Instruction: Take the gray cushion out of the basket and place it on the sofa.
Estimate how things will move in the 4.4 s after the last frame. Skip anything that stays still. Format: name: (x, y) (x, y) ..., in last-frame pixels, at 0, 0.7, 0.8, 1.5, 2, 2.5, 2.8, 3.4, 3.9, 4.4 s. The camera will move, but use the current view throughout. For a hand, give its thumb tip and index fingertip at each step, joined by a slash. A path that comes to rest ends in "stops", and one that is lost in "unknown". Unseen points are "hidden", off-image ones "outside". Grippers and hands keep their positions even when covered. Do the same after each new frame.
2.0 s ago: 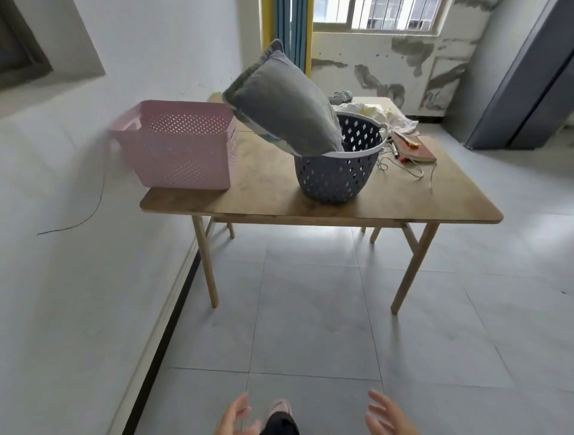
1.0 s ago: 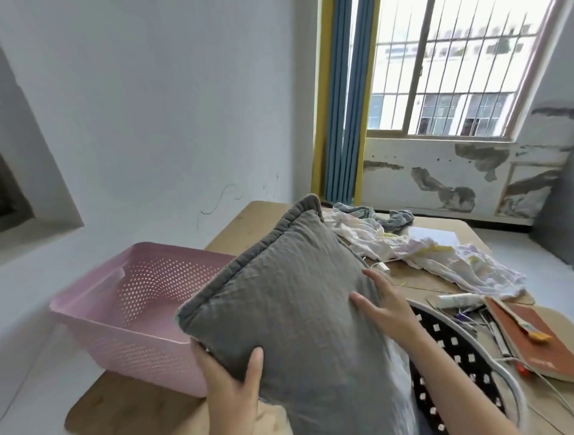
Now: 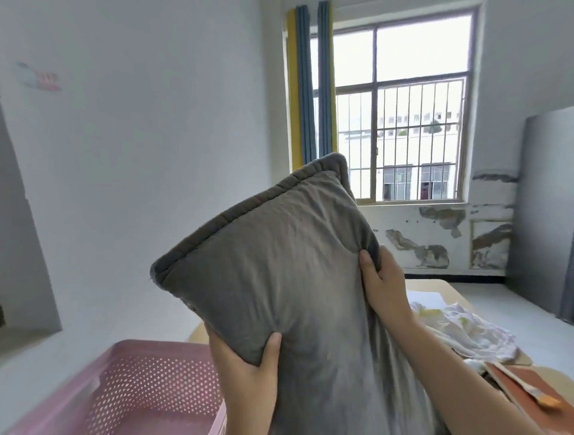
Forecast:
gray cushion with a wavy-patterned front: (309, 314) (61, 229) outside hidden hidden hidden hidden hidden hidden hidden
left hand: (287, 327)/(216, 297) outside outside unknown
right hand: (363, 247)/(374, 268) (166, 97)/(181, 136) (90, 126)/(111, 175) unknown

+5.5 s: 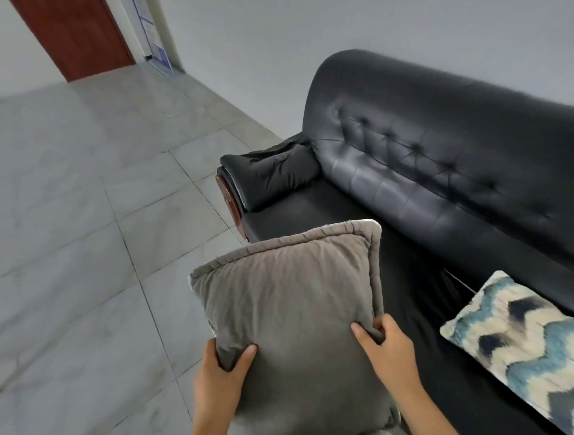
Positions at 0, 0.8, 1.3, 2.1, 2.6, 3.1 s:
gray cushion with a wavy-patterned front: (300, 341) (355, 146) (323, 194) (332, 190) (347, 193) (347, 193)
left hand: (255, 343)/(235, 344) (330, 143)/(326, 142) (302, 172)/(300, 167) (315, 170)/(309, 172) (332, 162)/(330, 152) (332, 188)/(328, 188)
right hand: (351, 326)/(374, 340) (380, 140)/(381, 140) (332, 200)/(331, 207) (367, 192)/(363, 196) (368, 180)/(382, 182) (357, 200)/(370, 204)

